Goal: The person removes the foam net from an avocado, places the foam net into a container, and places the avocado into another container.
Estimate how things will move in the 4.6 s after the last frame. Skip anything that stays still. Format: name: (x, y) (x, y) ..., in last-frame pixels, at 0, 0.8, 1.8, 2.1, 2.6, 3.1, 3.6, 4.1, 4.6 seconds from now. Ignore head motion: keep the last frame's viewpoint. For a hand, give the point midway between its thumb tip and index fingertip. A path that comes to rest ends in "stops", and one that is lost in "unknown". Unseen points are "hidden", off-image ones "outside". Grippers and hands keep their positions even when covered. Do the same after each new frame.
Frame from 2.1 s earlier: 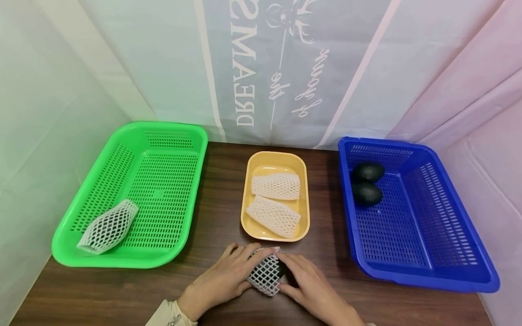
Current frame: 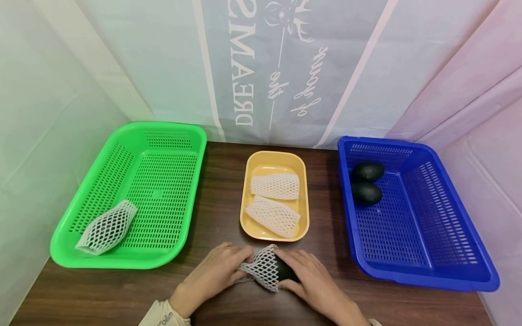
dark green avocado: (279, 268) (292, 263) (345, 227) (364, 219) (384, 211) (384, 204) (374, 206) (377, 206) (379, 203)
white foam net: (262, 268) (253, 264) (240, 251) (239, 246) (236, 243) (235, 236) (244, 212) (256, 195) (264, 182)
left hand: (253, 273) (242, 263) (226, 250) (224, 246) (220, 243) (221, 238) (232, 214) (247, 196) (255, 181)
right hand: (278, 269) (295, 264) (352, 230) (371, 221) (394, 211) (393, 203) (379, 207) (383, 209) (383, 204)

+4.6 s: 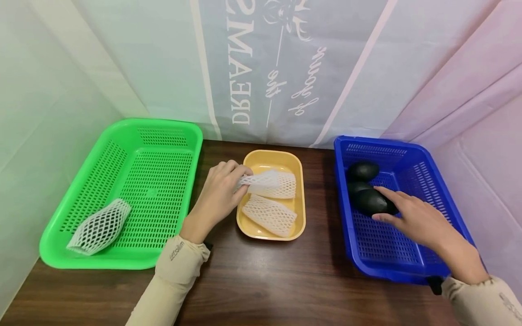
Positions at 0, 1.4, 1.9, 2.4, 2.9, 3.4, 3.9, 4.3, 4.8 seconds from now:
dark green avocado: (375, 203) (367, 208) (367, 208) (371, 214) stops
white foam net: (261, 181) (276, 164) (277, 169) (276, 172) (272, 178) stops
left hand: (252, 181) (273, 164) (275, 170) (275, 171) (274, 174) (269, 176) (260, 178) (252, 179) (239, 178)
right hand: (379, 204) (366, 210) (368, 211) (369, 212) (368, 209) (364, 205) (360, 207) (359, 215) (356, 231)

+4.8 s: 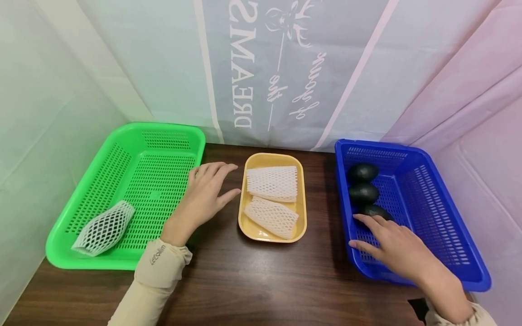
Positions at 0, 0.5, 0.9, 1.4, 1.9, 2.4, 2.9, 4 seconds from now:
left hand: (241, 180) (235, 184) (230, 188) (216, 185) (197, 178) (185, 174) (178, 179) (162, 195)

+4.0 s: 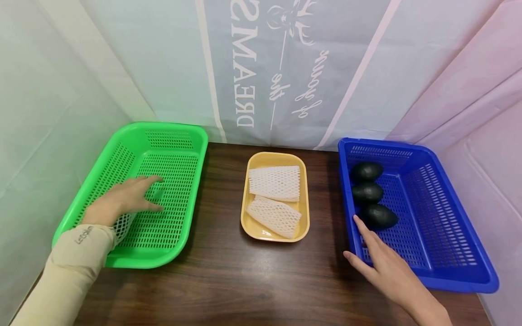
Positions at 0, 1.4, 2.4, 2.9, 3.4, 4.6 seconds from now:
dark green avocado: hidden hidden (118, 226) (119, 226) (128, 216) (160, 185)
white foam net: (122, 227) (122, 227) (127, 226) (131, 227) (146, 215) (176, 184)
left hand: (165, 195) (135, 210) (127, 213) (124, 229) (139, 211) (170, 186)

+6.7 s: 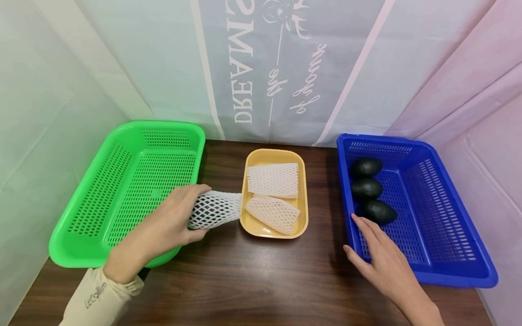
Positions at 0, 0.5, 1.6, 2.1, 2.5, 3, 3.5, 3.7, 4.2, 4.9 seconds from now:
dark green avocado: (203, 210) (218, 225) (248, 258) (253, 261) (257, 263) (259, 260) (259, 259) (259, 259) (260, 259) (265, 261)
white foam net: (212, 209) (226, 224) (256, 257) (259, 261) stops
left hand: (211, 212) (224, 226) (253, 260) (258, 263) (262, 265) (256, 263) (253, 261) (251, 261) stops
right hand: (353, 232) (352, 235) (348, 238) (326, 249) (310, 262) (307, 262) (300, 263) (295, 263) (292, 259) (284, 263)

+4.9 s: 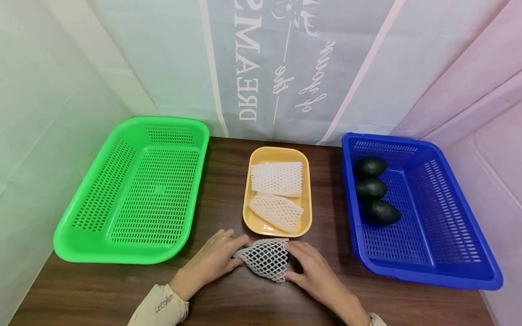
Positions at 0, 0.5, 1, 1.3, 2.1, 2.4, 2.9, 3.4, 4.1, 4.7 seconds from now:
dark green avocado: (268, 259) (269, 258) (277, 258) (285, 257) (316, 241) (338, 231) (385, 220) (392, 228) (390, 233) (387, 237)
white foam net: (264, 259) (264, 258) (267, 258) (269, 257) (255, 240) (254, 233) (256, 217) (265, 208) (285, 213) (281, 213)
left hand: (251, 259) (248, 258) (250, 259) (249, 257) (234, 236) (234, 229) (237, 214) (245, 205) (267, 208) (273, 215)
right hand: (287, 262) (284, 263) (289, 262) (294, 261) (322, 243) (347, 235) (395, 222) (402, 229) (397, 230) (393, 235)

